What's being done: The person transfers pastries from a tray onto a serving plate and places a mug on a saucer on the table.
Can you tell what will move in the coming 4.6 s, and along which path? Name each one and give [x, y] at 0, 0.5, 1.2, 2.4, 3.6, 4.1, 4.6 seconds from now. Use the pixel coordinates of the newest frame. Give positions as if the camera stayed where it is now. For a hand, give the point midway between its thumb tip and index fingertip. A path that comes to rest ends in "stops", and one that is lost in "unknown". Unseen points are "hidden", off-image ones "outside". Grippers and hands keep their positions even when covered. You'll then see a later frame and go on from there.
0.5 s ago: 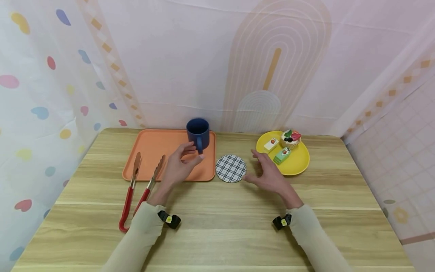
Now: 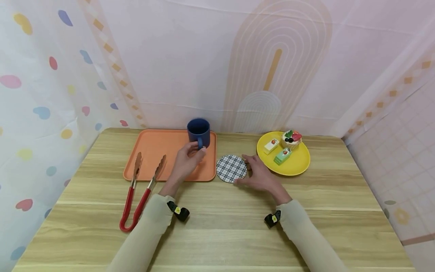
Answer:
dark blue mug: [199, 133] [199, 133] [201, 133] [212, 140] [230, 157] stops
left hand: [195, 146] [195, 144] [195, 146] [202, 156] [216, 173] [216, 173] [209, 169]

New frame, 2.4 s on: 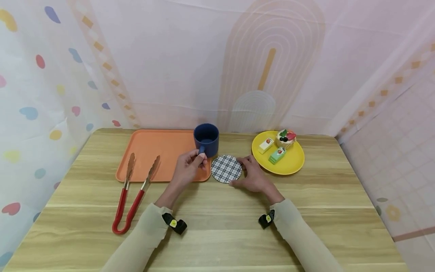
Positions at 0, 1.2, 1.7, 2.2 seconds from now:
dark blue mug: [207, 140] [225, 157] stops
left hand: [196, 156] [211, 174] [211, 173] [204, 169]

